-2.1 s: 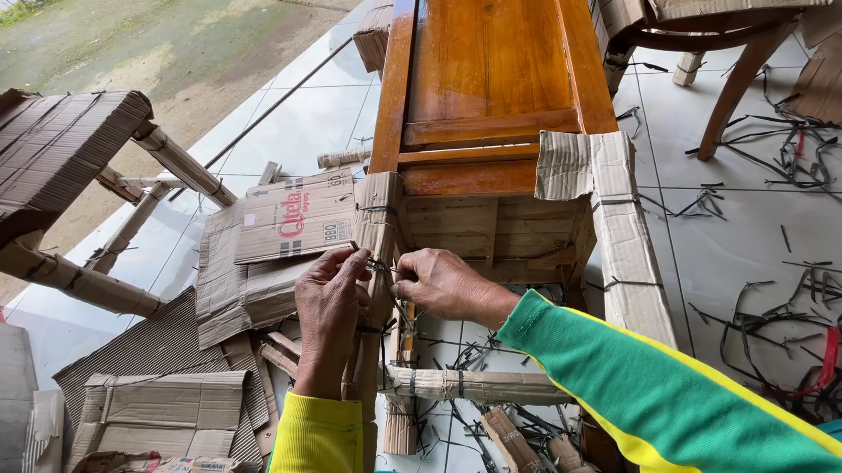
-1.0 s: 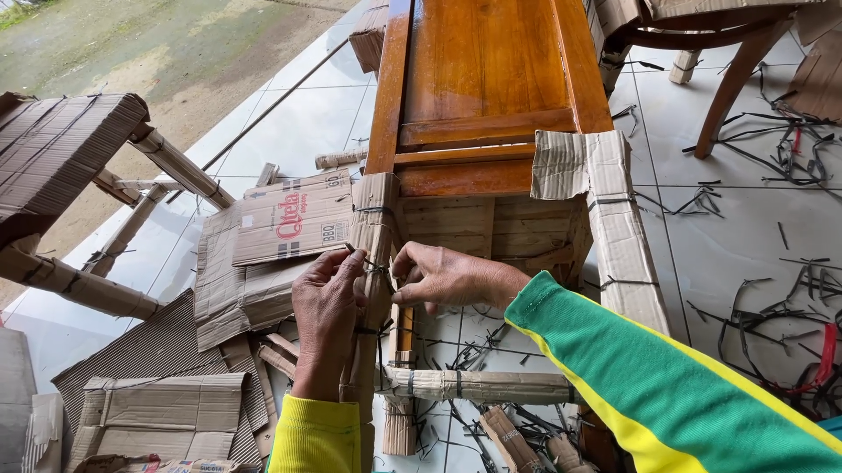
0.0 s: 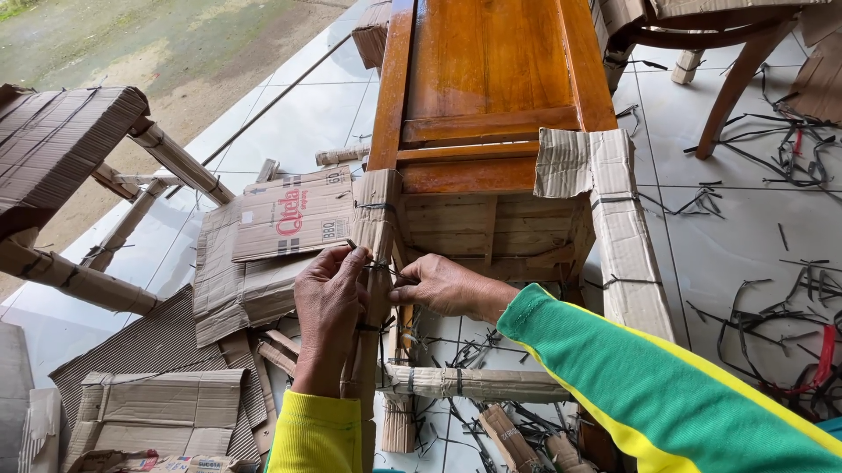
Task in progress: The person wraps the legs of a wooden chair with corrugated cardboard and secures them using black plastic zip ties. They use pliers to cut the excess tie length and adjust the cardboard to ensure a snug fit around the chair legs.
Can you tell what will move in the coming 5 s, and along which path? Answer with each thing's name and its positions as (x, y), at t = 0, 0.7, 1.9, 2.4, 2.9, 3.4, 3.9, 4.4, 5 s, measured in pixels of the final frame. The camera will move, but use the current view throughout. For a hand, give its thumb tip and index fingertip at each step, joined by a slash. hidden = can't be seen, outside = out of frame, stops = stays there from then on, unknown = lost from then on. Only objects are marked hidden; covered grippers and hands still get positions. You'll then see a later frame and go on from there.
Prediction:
red-handled utility knife: hidden hidden hidden hidden outside (696, 402) (746, 345) (563, 221) (420, 263)
black plastic tie strip: (376, 265) (375, 265) (378, 265) (382, 263) (353, 270) (322, 284) (355, 273) (361, 268) (368, 264)
left hand: (361, 249)/(366, 256) (355, 242)/(363, 251) (341, 243)/(344, 249) (391, 266)/(395, 252) (355, 262)/(353, 250) (334, 273)/(329, 276) (360, 269)/(350, 279) (345, 266)/(343, 265) (343, 265)/(339, 270)
right hand: (382, 295)/(394, 303) (395, 296)/(395, 290) (421, 273)/(422, 289) (398, 255)/(393, 269) (715, 227)/(676, 232) (701, 396)/(710, 391) (740, 340)/(748, 347) (574, 246)/(568, 208) (439, 273)/(426, 248)

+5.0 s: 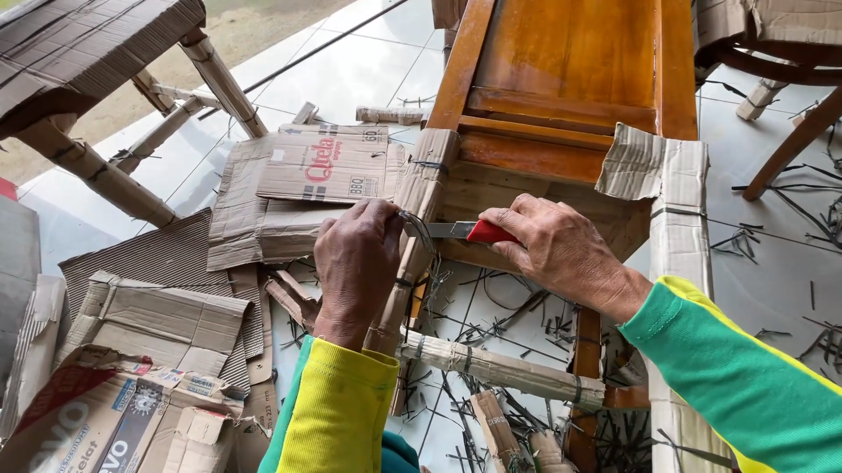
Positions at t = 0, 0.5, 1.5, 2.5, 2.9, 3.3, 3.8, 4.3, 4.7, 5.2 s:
red-handled utility knife: (479, 231) (464, 192) (742, 431) outside stops
left hand: (401, 215)/(397, 219) (382, 197)/(381, 199) (595, 443)/(564, 447) (405, 321)/(374, 306) (427, 336)/(377, 325) (425, 334)/(372, 344) (434, 317)/(386, 299) (431, 316)/(380, 299) (450, 331)/(461, 330) (514, 380)/(532, 371)
right hand: (493, 245)/(484, 218) (469, 215)/(473, 186) (741, 442)/(738, 449) (776, 351)/(744, 335) (740, 334)/(707, 309) (701, 313)/(671, 308) (735, 303)/(684, 312) (737, 387)/(747, 343) (727, 399)/(723, 345) (730, 397)/(727, 336)

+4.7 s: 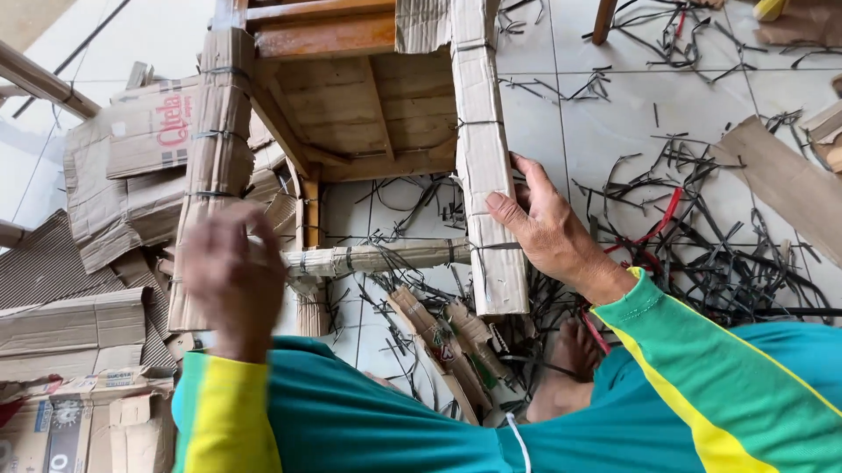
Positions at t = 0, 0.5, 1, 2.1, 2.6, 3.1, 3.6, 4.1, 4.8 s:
black plastic tie strip: hidden (388, 235) (397, 293) (384, 223) (489, 127) (541, 136) (520, 131) (684, 147) (543, 119)
left hand: (251, 218)/(262, 213) (389, 262)/(402, 248) (432, 399)/(426, 392) (400, 229)/(379, 253) (385, 153)/(373, 200) (355, 156)/(353, 189) (274, 150)/(290, 176) (564, 216)/(552, 166) (477, 104)/(485, 134)
right hand: (489, 192)/(499, 155) (488, 189)/(500, 146) (485, 191)/(499, 151) (499, 178)/(513, 109) (602, 98)/(588, 145) (717, 104)/(696, 136) (788, 60)/(761, 99) (797, 19)/(763, 71) (591, 151)/(581, 176)

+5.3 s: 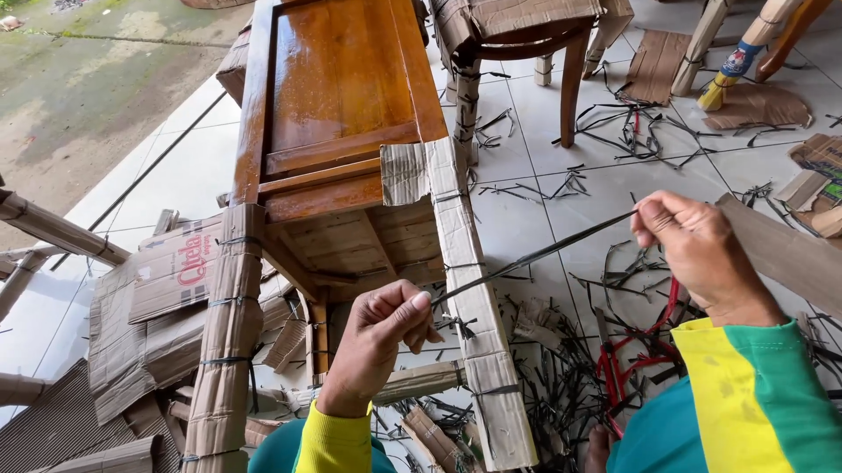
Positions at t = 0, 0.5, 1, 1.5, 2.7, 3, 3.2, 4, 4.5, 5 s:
black plastic tie strip: (533, 258) (509, 332) (509, 317) (511, 319) (443, 321) (450, 314) (450, 310) (495, 274) (480, 269) (476, 270)
left hand: (429, 297)/(422, 326) (491, 338)/(496, 347) (494, 317)/(489, 335) (447, 324)/(453, 330) (406, 310)/(425, 316) (423, 297)/(434, 309) (425, 298)/(435, 310) (490, 278)/(490, 281) (474, 269)/(458, 272) (476, 280)/(478, 291)
right hand: (644, 202)/(633, 229) (545, 312)/(517, 262) (525, 301)/(533, 321) (525, 312)/(544, 329) (492, 318)/(489, 334) (505, 306)/(494, 317) (508, 309)/(509, 317) (472, 298)/(468, 308) (472, 279)/(474, 288) (501, 290)/(495, 282)

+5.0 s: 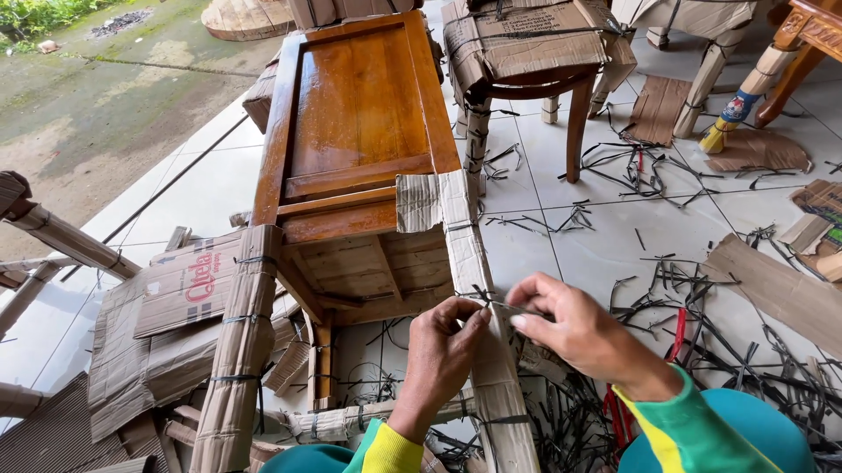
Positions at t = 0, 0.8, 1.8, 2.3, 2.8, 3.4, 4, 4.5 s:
black plastic tie strip: (488, 301) (475, 300) (478, 300) (483, 302) (485, 304) (484, 305) (484, 325) (482, 332)
left hand: (488, 310)/(490, 321) (495, 315)/(492, 353) (478, 305)/(487, 347) (484, 307)/(485, 353) (483, 308)/(495, 343) (468, 301)/(494, 317) (484, 319)/(480, 315) (492, 330)/(494, 331)
right hand: (513, 321)/(506, 313) (482, 289)/(471, 284) (491, 321)/(494, 312) (492, 320)/(494, 314) (501, 323)/(508, 326) (509, 302)/(505, 309) (498, 335)/(501, 339) (495, 328)/(485, 305)

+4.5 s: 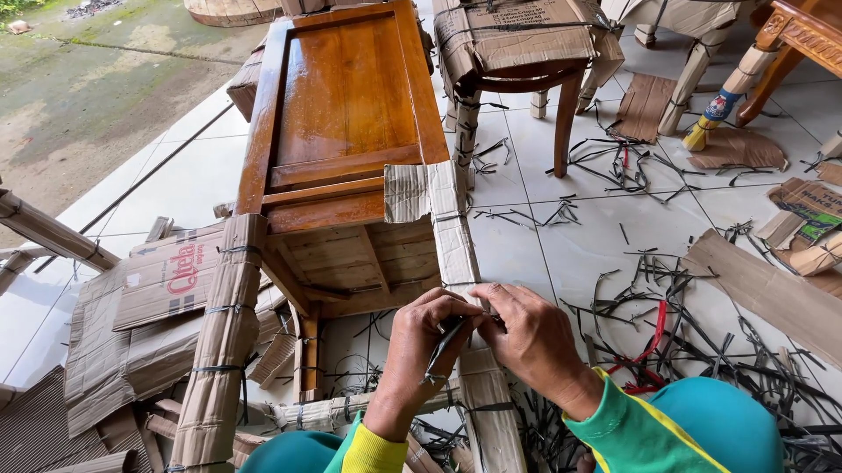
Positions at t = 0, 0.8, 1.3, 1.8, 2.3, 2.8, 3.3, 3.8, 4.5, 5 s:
black plastic tie strip: (471, 319) (481, 314) (481, 318) (481, 319) (482, 321) (484, 323) (483, 321) (484, 329) (484, 327) (504, 322)
left hand: (481, 317)/(483, 318) (476, 319)/(472, 321) (463, 320)/(465, 325) (458, 324)/(467, 328) (465, 325)/(462, 331) (466, 324)/(461, 330) (463, 324)/(447, 340) (462, 321)/(444, 341) (456, 332)/(445, 356) (513, 304)/(494, 328)
right hand: (483, 316)/(474, 293) (492, 320)/(501, 314) (498, 311)/(493, 312) (494, 328)/(512, 333) (503, 315)/(503, 319) (503, 322)/(511, 338) (502, 303)/(504, 318) (505, 332)/(521, 347) (508, 323)/(518, 340) (498, 329)/(498, 344)

